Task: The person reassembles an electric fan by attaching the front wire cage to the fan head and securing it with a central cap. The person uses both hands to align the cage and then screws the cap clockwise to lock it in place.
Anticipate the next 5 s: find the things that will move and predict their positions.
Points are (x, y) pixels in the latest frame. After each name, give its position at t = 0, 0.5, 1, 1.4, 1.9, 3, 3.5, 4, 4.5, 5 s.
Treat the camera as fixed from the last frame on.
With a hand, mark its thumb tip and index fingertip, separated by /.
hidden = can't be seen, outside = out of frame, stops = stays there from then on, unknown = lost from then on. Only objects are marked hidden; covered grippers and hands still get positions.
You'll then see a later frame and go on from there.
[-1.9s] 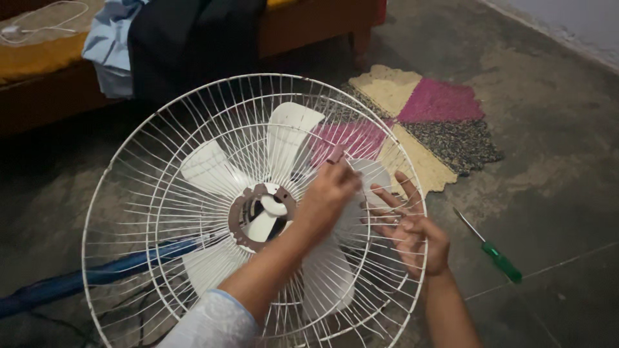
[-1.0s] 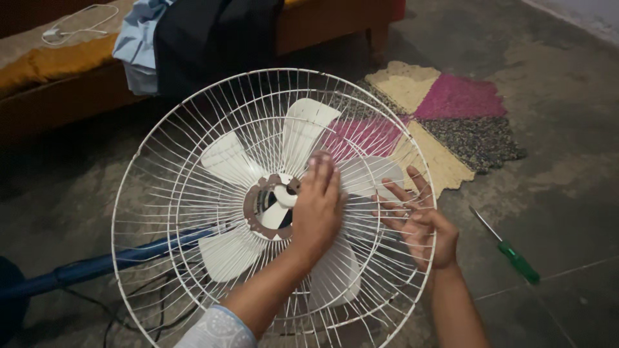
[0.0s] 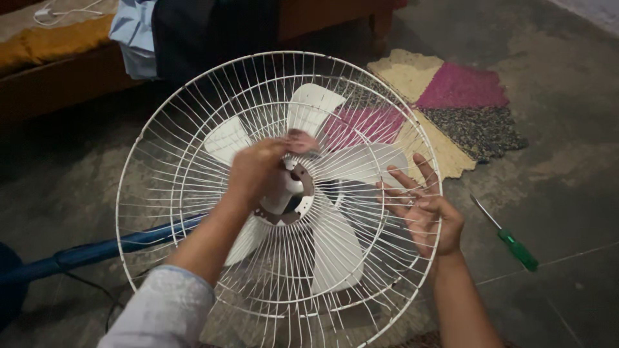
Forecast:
white wire fan cage: (282, 192) (271, 197) (232, 296) (232, 296) (232, 296) (269, 202) (248, 203) (260, 209) (260, 205) (254, 207)
small pink cloth: (301, 144) (250, 175) (246, 251) (253, 267) (257, 241) (285, 132) (194, 176) (224, 226) (233, 179) (241, 197)
left hand: (286, 165)/(292, 154) (239, 189)/(243, 176) (233, 247)/(222, 195) (266, 277)/(247, 185) (171, 212)/(178, 195) (165, 206)/(175, 208) (153, 209)/(164, 208) (155, 213)/(163, 211) (156, 209)/(165, 209) (157, 207)/(166, 205)
right hand: (424, 202)/(414, 157) (417, 192)/(440, 158) (247, 252)/(241, 194) (261, 279)/(278, 217) (347, 235)/(341, 213) (278, 120)/(290, 97) (192, 199)/(190, 169) (231, 231)/(227, 216) (235, 207)/(221, 181) (241, 156)/(243, 157)

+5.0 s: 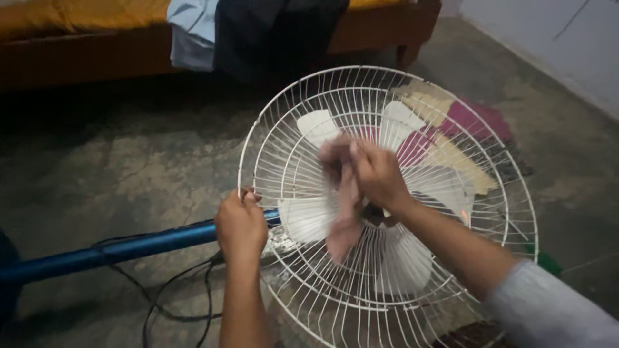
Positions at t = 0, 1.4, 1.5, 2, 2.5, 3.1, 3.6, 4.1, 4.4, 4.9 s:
white wire fan cage: (377, 196) (381, 190) (382, 191) (372, 183) (388, 216) (382, 205) (387, 217) (378, 203) (372, 195) (372, 202)
small pink cloth: (342, 189) (292, 211) (310, 194) (257, 172) (322, 139) (275, 198) (314, 157) (267, 145) (268, 206) (324, 119)
left hand: (250, 192)/(254, 191) (259, 171)/(267, 175) (261, 170)/(268, 172) (244, 168)/(256, 171) (251, 185)/(253, 193) (244, 184)/(250, 191) (250, 180)/(249, 189) (238, 178)/(253, 176) (229, 177)/(242, 173) (232, 174)/(239, 169)
right hand: (357, 148)/(344, 150) (321, 234)/(292, 215) (324, 191)/(304, 175) (267, 215)/(248, 177) (332, 130)/(335, 109) (273, 228)/(250, 199) (332, 154)/(325, 132) (263, 168)/(254, 134) (261, 242)/(238, 201) (327, 121)/(329, 93)

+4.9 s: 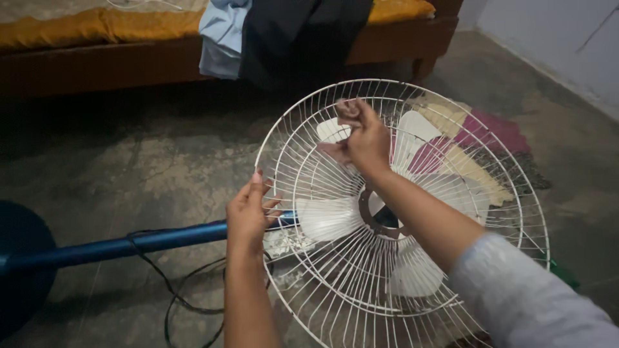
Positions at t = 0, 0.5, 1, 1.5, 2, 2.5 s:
white wire fan cage: (390, 209) (387, 193) (391, 174) (391, 178) stops
small pink cloth: (344, 128) (304, 182) (320, 224) (345, 191) (296, 159) (317, 229)
left hand: (256, 177)/(261, 173) (250, 183)/(265, 182) (283, 191)/(277, 217) (275, 190)/(258, 193) (268, 188)/(265, 181) (262, 189)/(256, 182)
right hand: (347, 129)/(350, 103) (305, 214)/(275, 185) (334, 244)/(305, 241) (356, 186)/(335, 167) (287, 177)/(271, 152) (350, 240)/(314, 215)

